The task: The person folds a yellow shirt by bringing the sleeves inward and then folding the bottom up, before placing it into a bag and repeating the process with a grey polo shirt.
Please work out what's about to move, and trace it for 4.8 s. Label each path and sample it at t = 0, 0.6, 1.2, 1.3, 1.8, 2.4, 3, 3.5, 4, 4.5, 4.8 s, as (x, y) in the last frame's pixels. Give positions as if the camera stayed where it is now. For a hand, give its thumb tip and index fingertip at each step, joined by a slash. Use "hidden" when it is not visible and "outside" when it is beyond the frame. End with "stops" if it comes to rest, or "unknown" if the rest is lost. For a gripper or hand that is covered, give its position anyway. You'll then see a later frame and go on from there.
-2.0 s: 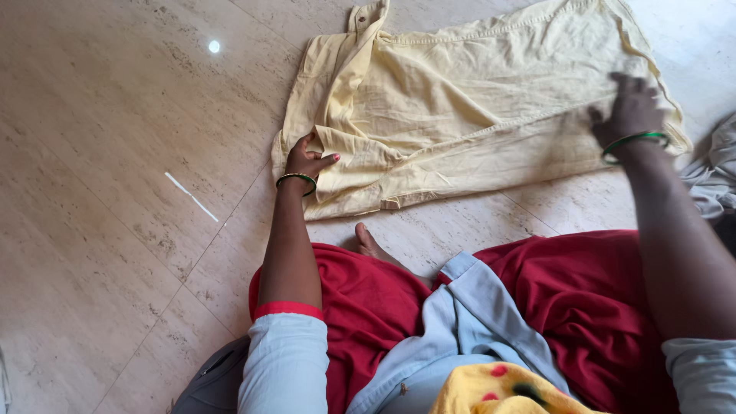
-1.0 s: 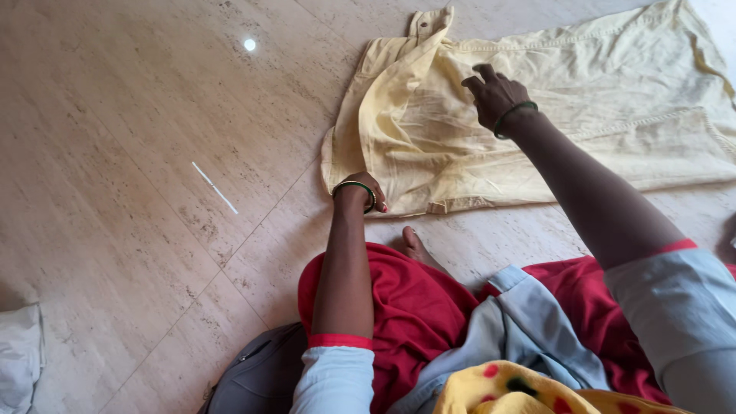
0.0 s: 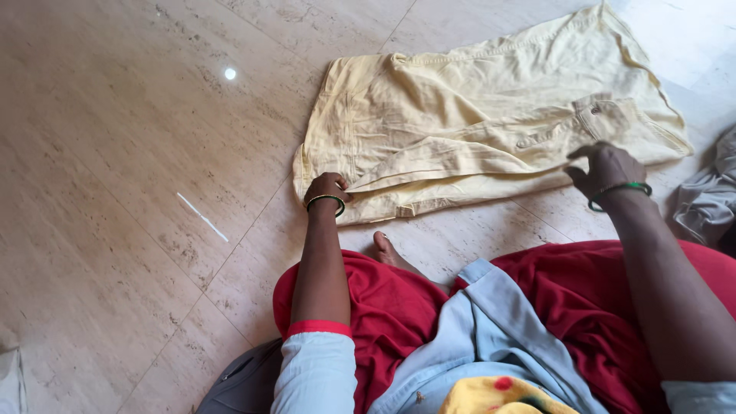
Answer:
yellow button-up shirt: (489, 124) (507, 118) (495, 125) (493, 125) (481, 122) (493, 128) (513, 132) (504, 126) (495, 124) (469, 121) (467, 121)
left hand: (349, 198)/(342, 188) (356, 193)/(344, 172) (343, 199)/(332, 189) (342, 199)/(333, 185) (371, 182)/(370, 154) (353, 208)/(348, 194) (360, 214)/(351, 206) (365, 201)/(357, 186) (368, 186)/(354, 187) stops
right hand: (567, 178)/(573, 160) (592, 120)/(626, 114) (622, 147)/(637, 153) (613, 148)/(635, 153) (651, 112)/(643, 123) (646, 142)/(658, 149) (436, 171)/(437, 167) (433, 165)/(439, 154) (548, 123)/(553, 103) (630, 149)/(648, 125) (624, 115)/(646, 110)

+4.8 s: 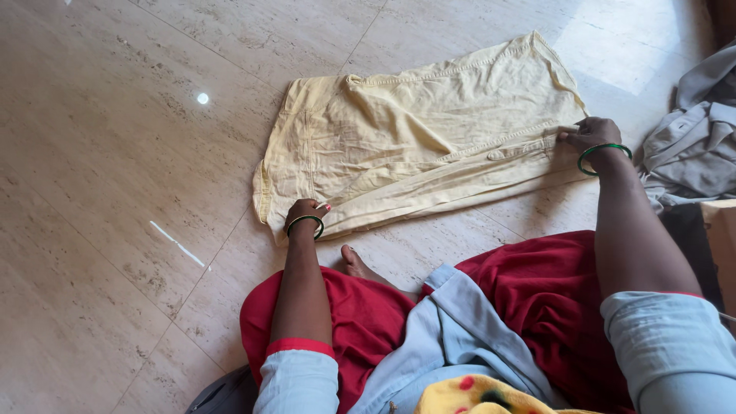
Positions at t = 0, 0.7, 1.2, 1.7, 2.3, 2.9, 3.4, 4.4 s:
yellow button-up shirt: (423, 144) (426, 144) (434, 142) (445, 143) (444, 153) (442, 148) (452, 157) (464, 163)
left hand: (329, 208)/(320, 211) (370, 181)/(363, 172) (364, 185)/(353, 187) (347, 206)/(330, 206) (348, 214)/(331, 215) (345, 199)/(327, 198) (357, 99)/(353, 83) (381, 122)/(371, 113)
right hand: (557, 137)/(575, 133) (586, 138)/(578, 132) (576, 130)/(577, 124) (575, 149)/(587, 149) (575, 169)/(600, 175) (440, 195)/(448, 154) (440, 198)/(446, 160) (402, 211)/(398, 176)

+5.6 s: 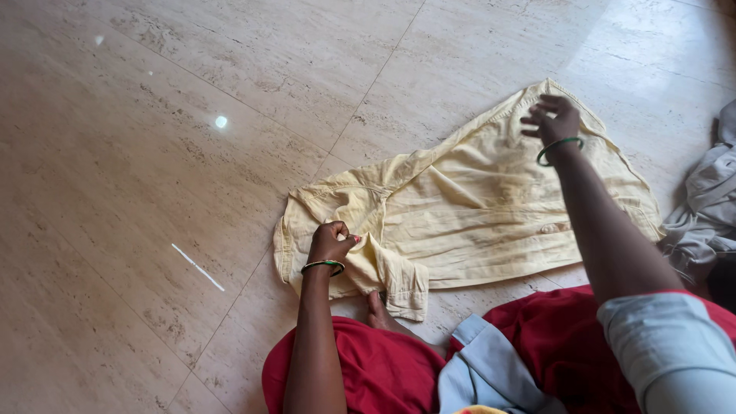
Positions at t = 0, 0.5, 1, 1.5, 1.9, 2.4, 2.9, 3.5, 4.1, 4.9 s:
yellow button-up shirt: (471, 207) (472, 211) (471, 214) (474, 216) (459, 208) (461, 206) (457, 207) (464, 207) (469, 208) (478, 207)
left hand: (358, 234)/(345, 236) (344, 224)/(337, 222) (351, 247)/(346, 241) (329, 177)/(327, 189) (301, 193)/(297, 190) (297, 200)/(299, 212) (335, 222)/(315, 222) (373, 228)/(350, 183) (380, 233)/(344, 187) (349, 271)/(315, 265)
right hand: (530, 111)/(540, 97) (635, 101)/(642, 101) (604, 159)/(609, 149) (604, 155)/(608, 143) (621, 157)/(618, 148) (617, 147)/(615, 151) (609, 172)/(625, 168) (423, 190)/(435, 154) (568, 146)/(605, 120) (493, 172)/(518, 137)

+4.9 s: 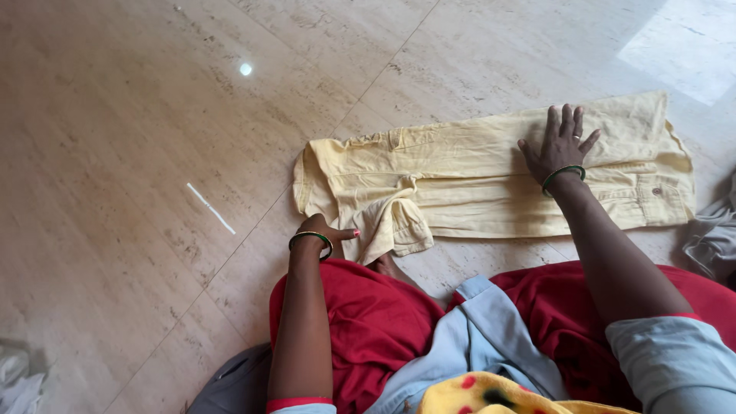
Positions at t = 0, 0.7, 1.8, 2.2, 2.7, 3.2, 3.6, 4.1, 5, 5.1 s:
yellow button-up shirt: (495, 178) (489, 180) (480, 178) (485, 179) (490, 171) (484, 182) (487, 183) (495, 174) (473, 173) (471, 172)
left hand: (356, 230)/(322, 222) (321, 188)/(320, 173) (359, 177)/(355, 154) (355, 162)/(342, 140) (336, 154)/(332, 151) (344, 160)/(336, 158) (335, 152)/(332, 155) (332, 169)/(321, 153) (444, 167)/(425, 142) (424, 171)/(406, 142)
right hand: (516, 142)/(547, 107) (413, 234)/(415, 230) (631, 105)/(643, 93) (616, 127)/(643, 112) (672, 105)/(698, 79) (630, 128)/(645, 121) (633, 125)/(659, 100) (514, 148)/(534, 113) (480, 155)/(494, 116) (487, 150)/(502, 113)

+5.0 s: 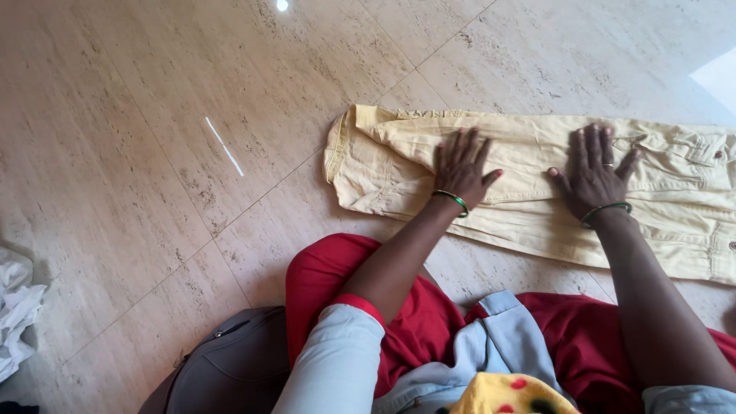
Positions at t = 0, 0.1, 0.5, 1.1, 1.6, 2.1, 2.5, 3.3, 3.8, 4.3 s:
yellow button-up shirt: (531, 184) (529, 183) (532, 184) (548, 187) (545, 182) (506, 175) (516, 180) (446, 176) (448, 159) (435, 165)
left hand: (500, 170)/(487, 136) (476, 167)/(464, 131) (452, 161)/(441, 133) (363, 167)/(361, 169) (372, 188)/(352, 166) (364, 171)/(341, 148) (522, 228)/(528, 175) (471, 138)/(474, 139) (471, 155)/(472, 132) (450, 163)/(436, 132)
right hand: (548, 168)/(576, 127) (557, 164)/(586, 125) (565, 164)/(595, 129) (568, 165)/(597, 130) (576, 162)/(608, 126) (663, 234)/outside (692, 238)/outside (529, 182)/(561, 121) (569, 234)/(602, 204) (539, 209)/(579, 178)

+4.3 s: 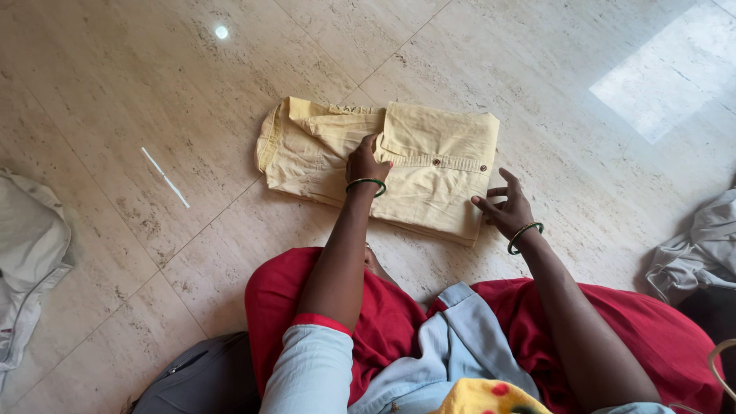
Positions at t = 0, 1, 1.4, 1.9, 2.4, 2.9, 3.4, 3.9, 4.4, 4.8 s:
yellow button-up shirt: (382, 167) (456, 169) (421, 155) (429, 147) (450, 149) (455, 194) (451, 182) (467, 213) stops
left hand: (395, 164)/(381, 136) (441, 152)/(450, 153) (379, 152)/(370, 138) (474, 194)/(455, 140) (433, 166)/(435, 138) (406, 174)/(403, 145) (412, 214)/(389, 212) (427, 253)/(418, 233) (407, 177)/(406, 188) (426, 193)/(411, 186)
right hand: (475, 200)/(504, 173) (489, 180)/(523, 117) (468, 185)/(495, 145) (499, 214)/(521, 195) (548, 200)/(568, 188) (540, 200)/(563, 186) (541, 201)/(575, 186) (518, 193)/(532, 184) (514, 191)/(514, 183) (521, 189)/(533, 175)

